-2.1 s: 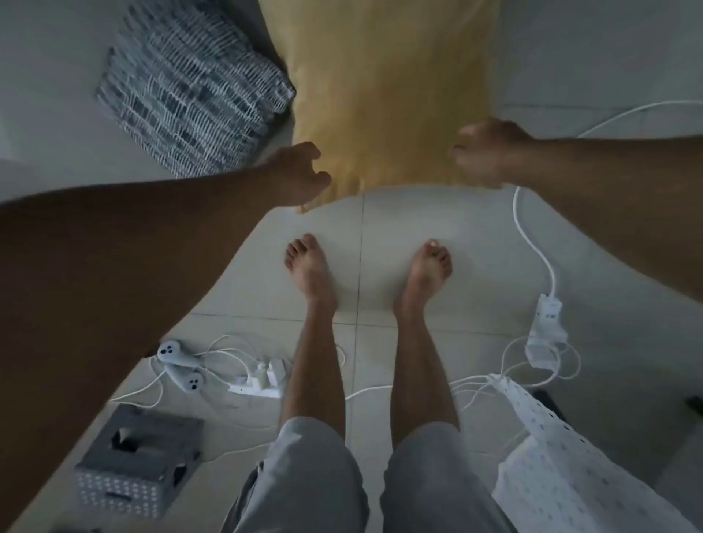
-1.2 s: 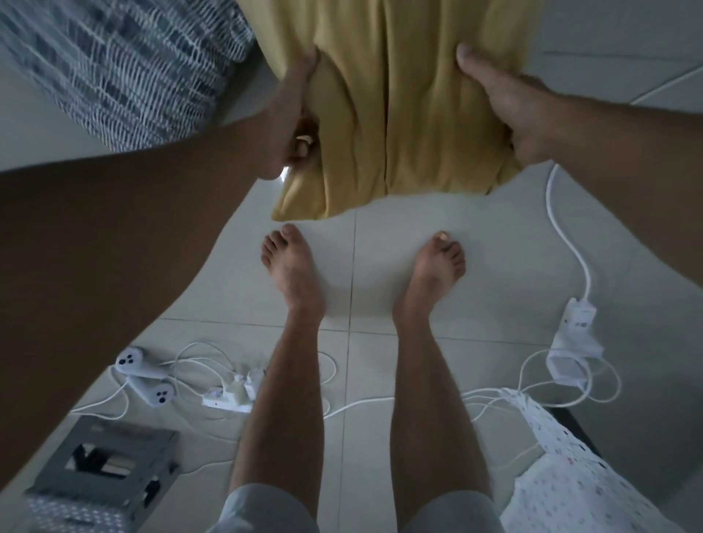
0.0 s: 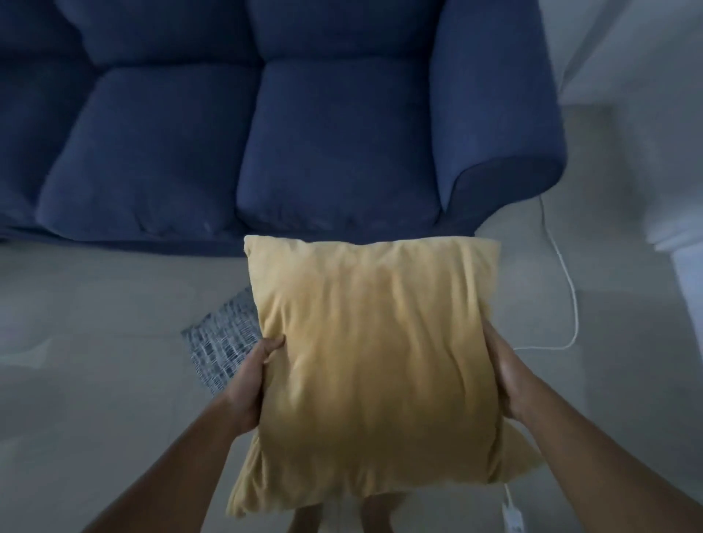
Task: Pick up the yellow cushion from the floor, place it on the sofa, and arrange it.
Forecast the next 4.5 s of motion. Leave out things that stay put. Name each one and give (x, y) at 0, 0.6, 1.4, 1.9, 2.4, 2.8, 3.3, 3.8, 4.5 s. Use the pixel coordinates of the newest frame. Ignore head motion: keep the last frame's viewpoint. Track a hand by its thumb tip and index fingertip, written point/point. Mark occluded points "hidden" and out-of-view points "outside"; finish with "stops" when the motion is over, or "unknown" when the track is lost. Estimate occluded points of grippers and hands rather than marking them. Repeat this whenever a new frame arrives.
yellow cushion: (376, 368) (355, 164) outside outside outside outside outside outside outside
left hand: (288, 341)/(304, 354) (205, 115)/(262, 152) outside outside outside outside outside outside outside
right hand: (469, 311)/(439, 330) (501, 62)/(453, 135) outside outside outside outside outside outside outside

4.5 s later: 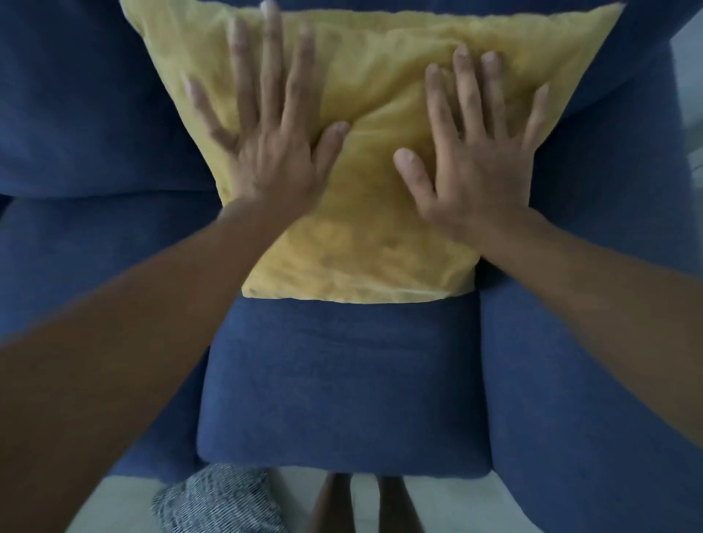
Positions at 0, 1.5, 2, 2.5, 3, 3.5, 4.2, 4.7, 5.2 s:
yellow cushion: (371, 143) (371, 158) (373, 160) (371, 157) (372, 153) (351, 162) (353, 173) (395, 175) (395, 175)
left hand: (334, 113)/(288, 44) (208, 228)/(235, 244) (249, 276)/(259, 272) (241, 281)/(245, 278) (240, 242)/(258, 251) (193, 167)/(231, 164) (133, 100)/(200, 95) (274, 414)/(275, 412) outside
right hand: (409, 140)/(449, 65) (492, 241)/(467, 237) (464, 269)/(450, 276) (467, 269)/(457, 276) (471, 243)/(466, 249) (507, 157)/(495, 143) (559, 114)/(530, 118) (438, 360)/(454, 340) (334, 479)/(347, 438)

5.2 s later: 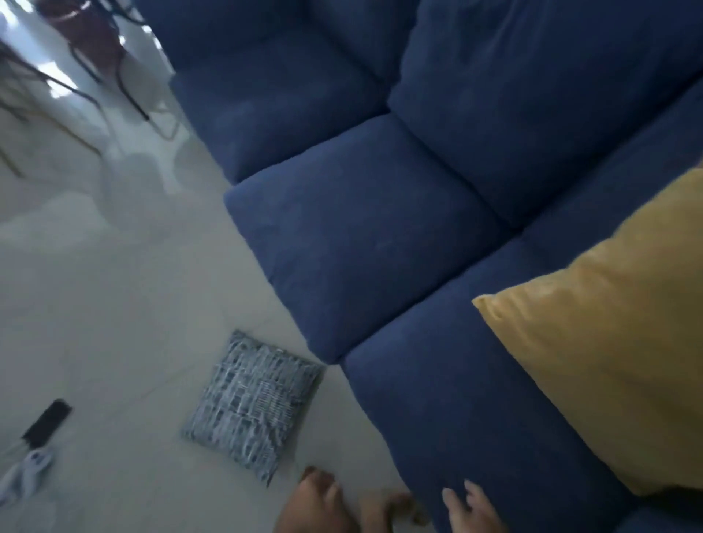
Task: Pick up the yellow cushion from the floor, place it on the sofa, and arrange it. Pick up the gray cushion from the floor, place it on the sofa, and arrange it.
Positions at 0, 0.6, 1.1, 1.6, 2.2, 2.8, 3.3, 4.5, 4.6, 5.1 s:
gray patterned cushion: (255, 404) (255, 404) (255, 404) (255, 404) (255, 404) (256, 412) (262, 447) (71, 240) (65, 197) (279, 53)
left hand: (325, 473)/(320, 468) (181, 453)/(185, 455) (179, 443)/(180, 444) (219, 448)/(222, 451) (238, 442)/(240, 450) (266, 500)/(268, 497) (199, 459)/(222, 469) outside outside outside
right hand: (445, 486)/(462, 471) (253, 401)/(278, 379) (215, 410)/(234, 391) (239, 423)/(251, 403) (251, 413)/(259, 394) (245, 394)/(273, 368) (240, 425)/(270, 404) outside/(149, 172) outside/(166, 105) outside

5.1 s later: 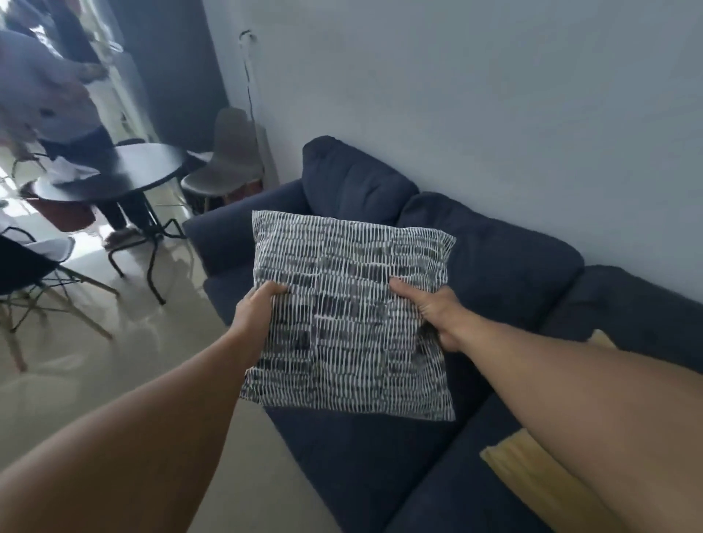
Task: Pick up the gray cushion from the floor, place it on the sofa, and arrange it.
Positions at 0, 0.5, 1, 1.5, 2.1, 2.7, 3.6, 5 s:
gray patterned cushion: (349, 315) (429, 280) (410, 255) (426, 267) (434, 284) (434, 287) (436, 287) (427, 307)
left hand: (282, 289)/(287, 296) (374, 247)/(375, 249) (380, 211)/(367, 223) (405, 229)/(394, 230) (418, 253)/(405, 244) (416, 246)/(407, 250) (434, 291)/(446, 270) (403, 286)/(409, 271)
right hand: (392, 280)/(413, 282) (474, 254)/(507, 267) (456, 242)/(508, 257) (466, 264)/(515, 275) (458, 289)/(506, 299) (490, 292)/(502, 298) (424, 299)/(457, 282) (465, 332)/(494, 330)

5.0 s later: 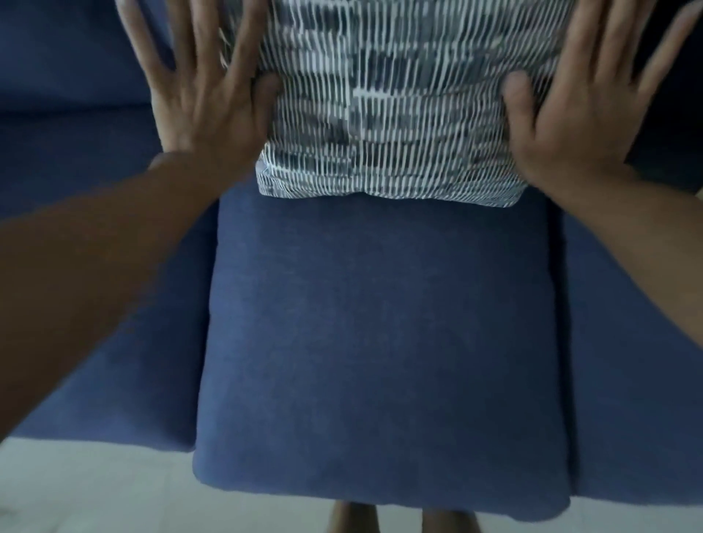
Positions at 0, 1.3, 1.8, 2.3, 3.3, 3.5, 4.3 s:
gray patterned cushion: (390, 71) (407, 14) (399, 26) (400, 30) outside outside outside
left hand: (270, 63)/outside (260, 167)/(266, 179) unknown
right hand: (534, 57)/outside (539, 154)/(505, 170) (518, 192)/(508, 176) (516, 198)/(508, 199) outside outside outside

